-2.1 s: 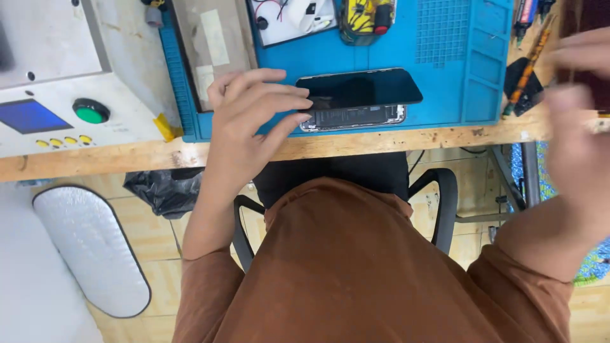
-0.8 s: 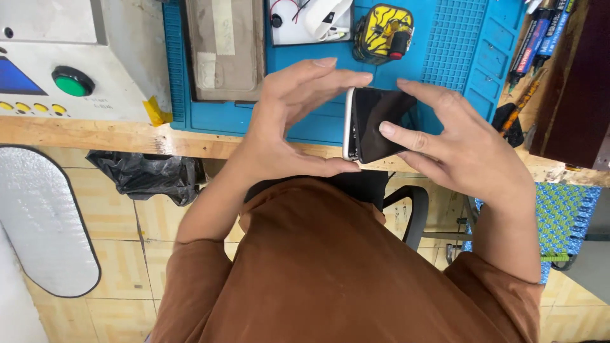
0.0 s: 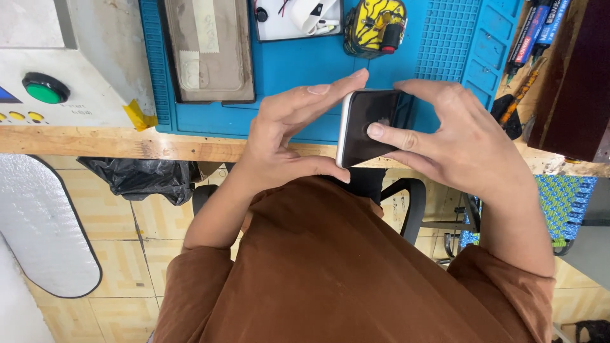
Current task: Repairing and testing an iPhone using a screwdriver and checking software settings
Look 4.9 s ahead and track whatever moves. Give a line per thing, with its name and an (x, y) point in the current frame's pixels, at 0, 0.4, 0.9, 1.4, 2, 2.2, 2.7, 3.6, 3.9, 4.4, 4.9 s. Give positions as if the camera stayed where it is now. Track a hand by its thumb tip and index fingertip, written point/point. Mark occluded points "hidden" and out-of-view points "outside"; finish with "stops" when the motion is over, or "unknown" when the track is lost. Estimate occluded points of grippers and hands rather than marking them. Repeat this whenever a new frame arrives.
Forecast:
white iPhone with black screen: (372, 125) (363, 117) (352, 109) (349, 118) (363, 127) (360, 112) (375, 105) (364, 102) (357, 104) (359, 113) (369, 114)
left hand: (349, 185)/(326, 99) (333, 153)/(284, 63) (314, 126)/(266, 46) (341, 107)/(336, 94) (359, 122)/(354, 106) (364, 125)/(345, 86) (350, 125)/(348, 112) (318, 104)/(315, 81) (309, 108)/(304, 84) (321, 115)/(319, 91) (342, 116)/(340, 93)
right hand: (390, 153)/(372, 132) (368, 149)/(349, 124) (355, 128)/(339, 111) (384, 123)/(333, 118) (372, 123)/(371, 111) (386, 111)/(387, 101) (418, 108)/(410, 103) (424, 120)/(431, 97) (416, 123)/(422, 97) (414, 126)/(422, 104) (417, 123)/(426, 104)

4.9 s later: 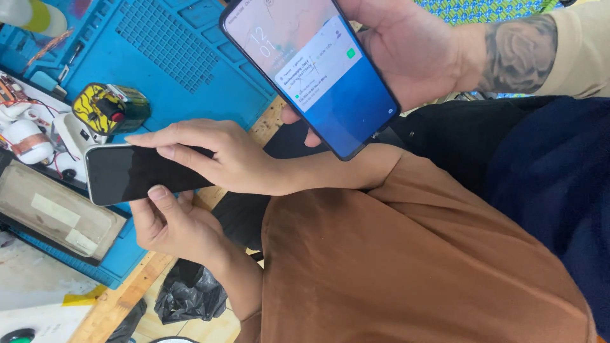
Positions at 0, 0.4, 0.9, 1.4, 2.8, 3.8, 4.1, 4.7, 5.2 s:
left hand: (152, 184)/(136, 172) (158, 192)/(142, 183) (158, 188)/(136, 180) (152, 183)/(134, 172) (165, 192)/(137, 182) stops
right hand: (162, 149)/(133, 142) (160, 152)/(128, 144) (159, 151)/(128, 143) (164, 150)/(135, 143) (156, 161)/(130, 150) stops

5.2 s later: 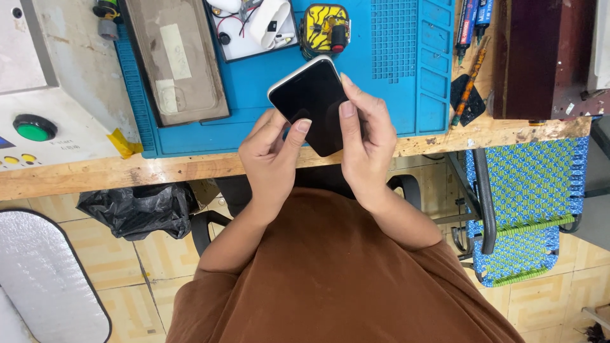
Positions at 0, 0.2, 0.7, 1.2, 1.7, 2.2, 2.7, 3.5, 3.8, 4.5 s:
white iPhone with black screen: (312, 104) (311, 103) (311, 103) (312, 103) (311, 103) (310, 102) (310, 104) (312, 110) (320, 114) (323, 125)
left hand: (304, 123)/(293, 98) (304, 124)/(291, 97) (303, 122)/(292, 97) (304, 123)/(291, 97) (303, 123)/(292, 97) (302, 123)/(291, 97) (302, 123)/(291, 98) (287, 120)/(274, 149) (289, 126)/(277, 154) (306, 129)/(301, 116)
right hand: (349, 103)/(347, 79) (350, 102)/(346, 77) (351, 102)/(345, 77) (350, 102)/(346, 78) (349, 101)/(345, 77) (351, 100)/(343, 74) (350, 102)/(342, 76) (343, 120)/(341, 80) (358, 113)/(363, 77) (344, 133)/(343, 116)

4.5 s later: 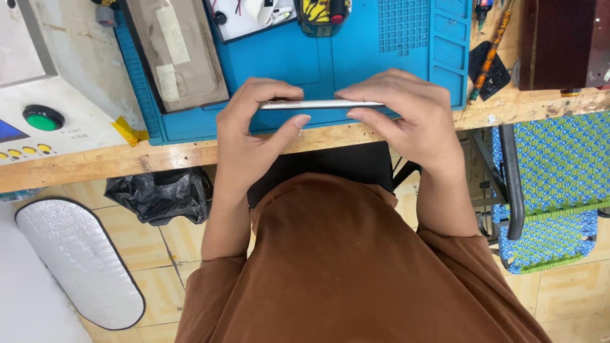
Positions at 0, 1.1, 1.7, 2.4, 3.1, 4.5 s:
white iPhone with black screen: (322, 104) (325, 109) (316, 123) (315, 107) (324, 99) (313, 103)
left hand: (303, 109)/(297, 96) (314, 112)/(307, 103) (304, 145)/(298, 94) (326, 106)/(319, 96) (325, 120)/(314, 82) (285, 110)/(280, 102)
right hand: (345, 112)/(343, 94) (358, 117)/(348, 101) (325, 128)/(321, 104) (337, 122)/(334, 90) (359, 87)/(354, 80) (351, 110)/(352, 97)

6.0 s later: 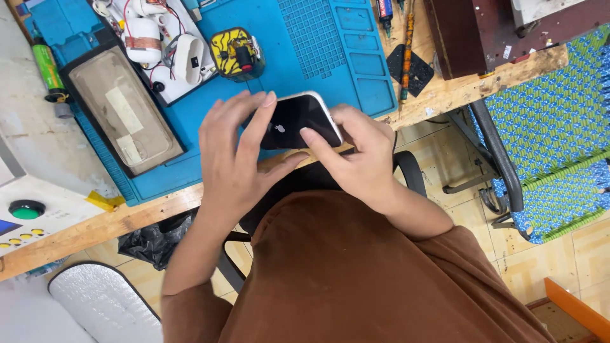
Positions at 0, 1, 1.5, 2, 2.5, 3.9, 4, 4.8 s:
white iPhone with black screen: (298, 122) (256, 120) (265, 130) (264, 128) stops
tiny screw: hidden (355, 33) (306, 111) (291, 117) (281, 119) hidden hidden hidden
tiny screw: hidden hidden hidden hidden hidden (352, 31) (352, 30) (290, 121)
left hand: (307, 151)/(267, 100) (282, 146)/(237, 84) (283, 155)/(244, 94) (282, 136)/(244, 97) (284, 138)/(242, 97) (279, 129)/(233, 88) (280, 130)/(234, 89) (282, 139)/(236, 95)
right hand: (308, 129)/(327, 133) (359, 33)/(362, 37) (318, 91)/(321, 94) (295, 114)/(299, 113) (287, 115)/(289, 116) (356, 33)/(362, 36) (358, 32)/(363, 33) (295, 115)/(303, 113)

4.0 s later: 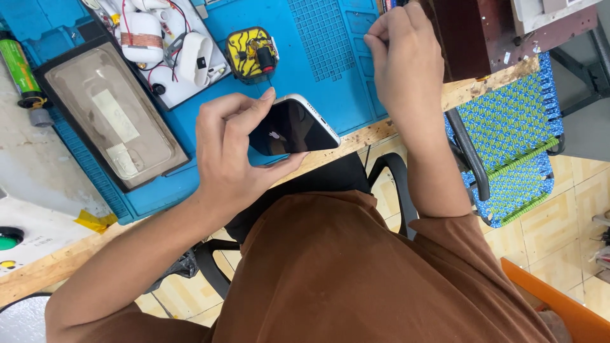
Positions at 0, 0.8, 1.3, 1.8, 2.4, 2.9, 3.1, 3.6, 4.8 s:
white iPhone with black screen: (292, 127) (295, 131) (295, 130) (289, 131) (292, 124) (315, 130) (313, 126) (301, 128) (296, 125)
tiny screw: (366, 35) (334, 127) (331, 123) (321, 127) (322, 118) (350, 117) (353, 115) (331, 125) hidden
left hand: (304, 135)/(268, 93) (309, 144)/(269, 100) (309, 143)/(269, 102) (304, 138)/(265, 104) (318, 148)/(284, 94) (328, 124)/(322, 115) (321, 116)/(314, 102) (332, 131)/(325, 109) (317, 116)/(312, 100)
right hand: (370, 37)/(378, 38) (344, 121)/(346, 118) (333, 123)/(337, 119) (328, 126)/(331, 121) (337, 120)/(332, 116) (356, 119)/(358, 114) (354, 119)/(357, 117) (335, 128)/(330, 122) outside

